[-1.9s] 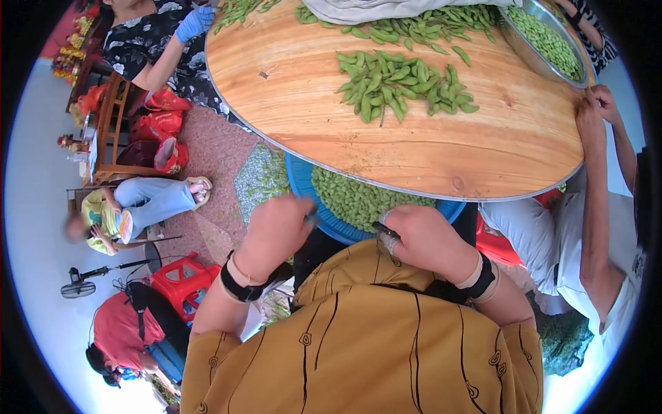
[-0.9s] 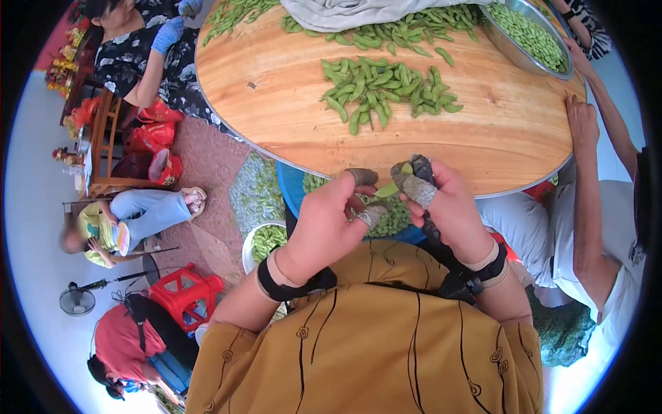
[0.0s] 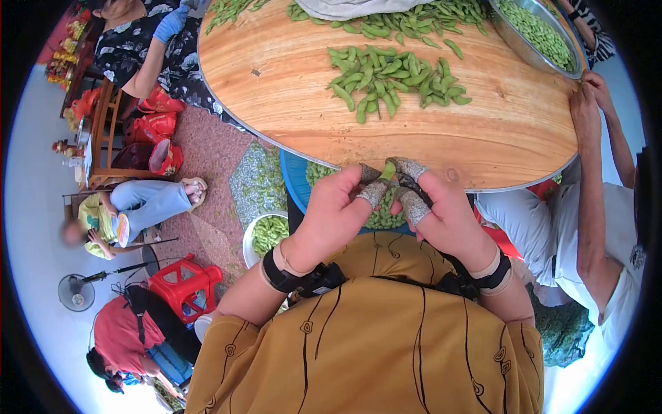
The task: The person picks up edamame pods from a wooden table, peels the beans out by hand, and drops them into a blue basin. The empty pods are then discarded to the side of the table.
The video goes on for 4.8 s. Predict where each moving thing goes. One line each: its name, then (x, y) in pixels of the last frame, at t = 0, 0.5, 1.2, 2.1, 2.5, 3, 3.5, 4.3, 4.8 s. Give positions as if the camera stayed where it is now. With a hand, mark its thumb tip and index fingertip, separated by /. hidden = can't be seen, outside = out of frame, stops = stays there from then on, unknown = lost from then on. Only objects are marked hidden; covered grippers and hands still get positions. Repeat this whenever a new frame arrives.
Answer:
small black peeling knife: (411, 185) (413, 196) (407, 198) (382, 210) (391, 202) (392, 198) (392, 198) (374, 209) (390, 207)
green edamame pod: (388, 172) (393, 196) (381, 199) (364, 229) (362, 212) (366, 211) (367, 202) hidden hidden
green edamame pod: (343, 96) (343, 96) (343, 96) (343, 96) (343, 96) (343, 96) (343, 96) (343, 96) (345, 112)
left hand: (375, 192)/(385, 185) (378, 209)/(384, 207) (362, 208)/(378, 209) (342, 238)/(364, 236) (335, 231)/(358, 214) (340, 231)/(358, 197) (358, 209)/(363, 189) (296, 184)/(311, 164) (321, 136)/(333, 111)
right hand: (410, 207)/(393, 179) (413, 205)/(392, 203) (405, 208)/(393, 211) (381, 223)/(385, 208) (391, 216)/(394, 203) (375, 213)/(379, 205) (379, 217)/(378, 207) (371, 222)/(376, 209) (384, 222)/(391, 207)

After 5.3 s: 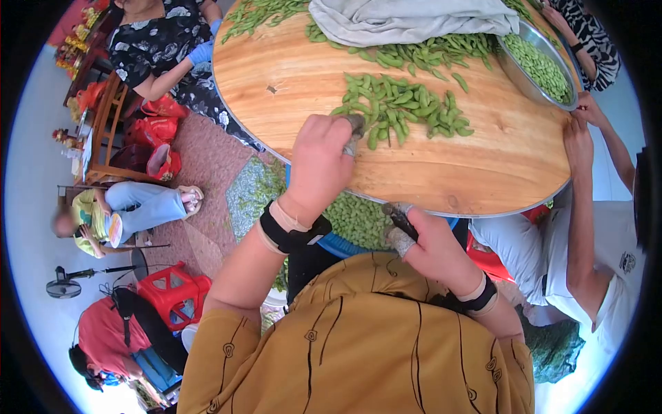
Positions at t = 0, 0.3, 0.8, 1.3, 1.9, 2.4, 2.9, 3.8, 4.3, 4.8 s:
small black peeling knife: (400, 220) (411, 198) (411, 199) (406, 205) (407, 210) (387, 212) (396, 226) (390, 225) (381, 234) (390, 231)
green edamame pod: (358, 132) (380, 177) (390, 191) (383, 203) (380, 205) (376, 224) (374, 236) (364, 234) (358, 244) hidden
left hand: (341, 141)/(353, 125) (363, 181)/(374, 160) (369, 196)/(375, 173) (369, 192)/(380, 188) (370, 210)/(378, 219) (363, 231)/(374, 228) (356, 247)/(365, 251) (346, 235)/(348, 233) (343, 257)/(342, 247) (328, 118)/(332, 108)
right hand: (395, 237)/(399, 221) (407, 218)/(397, 196) (412, 215)/(394, 195) (404, 216)/(389, 207) (405, 224)/(387, 206) (390, 231)/(394, 211) (387, 242)/(393, 232) (382, 239)/(384, 225) (377, 243)/(375, 229) (386, 240)/(388, 229)

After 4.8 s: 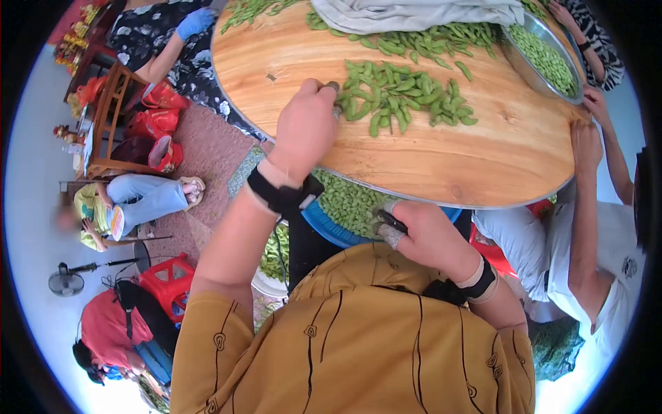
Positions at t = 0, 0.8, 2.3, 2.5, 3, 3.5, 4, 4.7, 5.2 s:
small black peeling knife: (391, 220) (424, 162) (406, 197) (403, 197) (390, 211) (392, 211) (393, 213) (395, 215) (413, 215)
green edamame pod: (338, 99) (389, 167) (381, 182) (380, 184) (370, 200) (364, 195) (362, 215) hidden hidden
bunch of green edamame pods: hidden hidden (377, 104) (377, 104) (377, 104) (377, 104) (377, 104) (377, 104) (390, 122)
left hand: (328, 105)/(332, 95) (363, 187)/(382, 161) (353, 204)/(370, 188) (353, 204)/(366, 190) (355, 209)/(369, 215) (364, 204)/(361, 204) (354, 224)/(364, 213) (305, 182)/(303, 173) (374, 113)/(375, 93)
right hand: (387, 230)/(389, 218) (408, 177)/(410, 179) (409, 216)/(385, 190) (404, 213)/(382, 192) (390, 219)/(374, 194) (389, 225)/(375, 209) (386, 225)/(375, 204) (390, 222)/(378, 196) (407, 225)/(402, 201)

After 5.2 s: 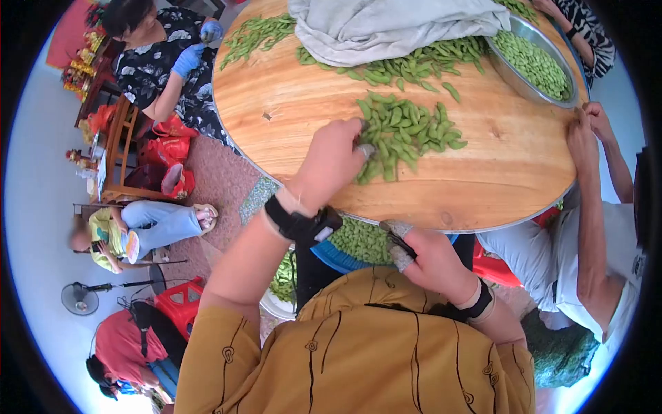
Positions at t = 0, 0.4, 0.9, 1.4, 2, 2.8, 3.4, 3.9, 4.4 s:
small black peeling knife: (401, 244) (403, 245) (420, 222) (409, 233) (395, 240) (398, 249) (390, 254) (384, 257) (392, 253)
bunch of green edamame pods: (380, 153) (391, 175) stops
green edamame pod: hidden hidden (388, 226) (387, 221) (378, 240) (376, 257) (367, 273) hidden hidden
left hand: (361, 147)/(361, 128) (367, 152)/(370, 142) (382, 238)/(385, 220) (366, 240)/(386, 224) (370, 255)/(378, 244) (363, 265)/(371, 269) (365, 279)/(368, 280) (333, 230)/(332, 217) (338, 202)/(345, 190)
right hand: (396, 254)/(391, 231) (396, 252)/(390, 230) (405, 237)/(402, 223) (407, 253)/(391, 219) (395, 249)/(379, 245) (389, 261)/(392, 247) (378, 272)/(382, 266) (371, 269)/(383, 261) (382, 262)/(394, 257)

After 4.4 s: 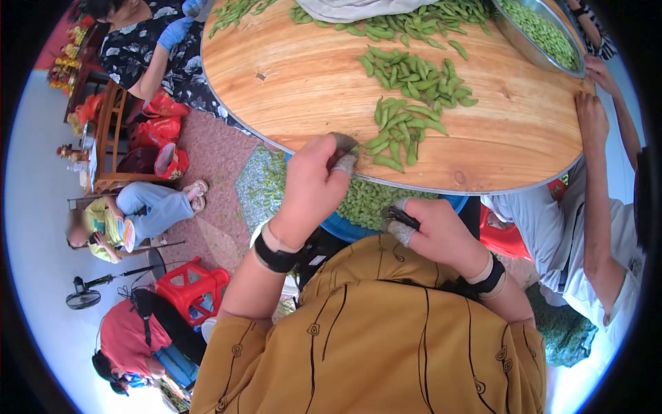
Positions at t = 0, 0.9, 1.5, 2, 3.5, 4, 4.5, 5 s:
small black peeling knife: (403, 217) (400, 216) (399, 225) (400, 223) (421, 194) (409, 197) (415, 197) (409, 210)
green edamame pod: (353, 151) (373, 214) (372, 224) (377, 240) hidden hidden hidden hidden
green edamame pod: hidden hidden hidden hidden (397, 183) (390, 197) (391, 192) (387, 216)
left hand: (343, 161)/(349, 148) (366, 222)/(363, 193) (356, 218)/(373, 195) (368, 235)/(391, 207) (386, 202)/(395, 181) (376, 212)/(385, 205) (382, 202)/(376, 204) (375, 225)/(383, 224)
right hand: (393, 228)/(405, 221) (398, 232)/(378, 210) (389, 230)/(369, 210) (386, 240)/(378, 226) (417, 213)/(402, 182) (411, 205)/(388, 193) (415, 211)/(391, 197) (399, 223)/(404, 210)

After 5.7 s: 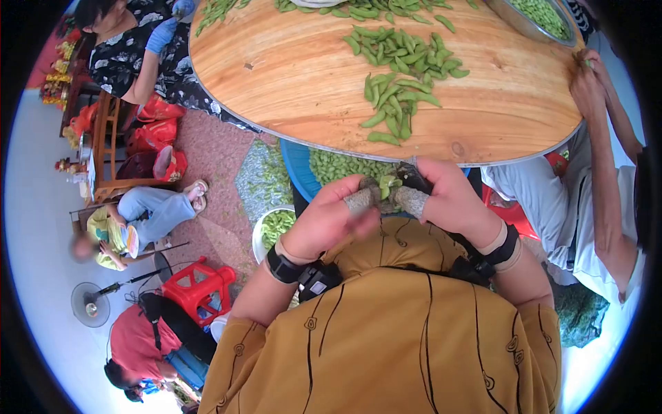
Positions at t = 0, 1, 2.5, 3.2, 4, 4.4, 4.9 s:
small black peeling knife: (414, 178) (417, 180) (425, 144) (419, 152) (419, 159) (418, 161) hidden
green edamame pod: hidden hidden (393, 172) (390, 189) (390, 148) (390, 159) (374, 171)
left hand: (370, 200)/(379, 199) (387, 210)/(382, 220) (284, 232)/(280, 217) (381, 184)/(391, 178) (380, 163)/(387, 157) (368, 170)/(376, 159) (362, 166)/(376, 169)
right hand: (398, 200)/(397, 194) (399, 199)/(401, 201) (413, 157)/(404, 153) (402, 173)/(395, 166) (417, 178)/(405, 153) (415, 177)/(392, 159) (407, 189)/(389, 163)

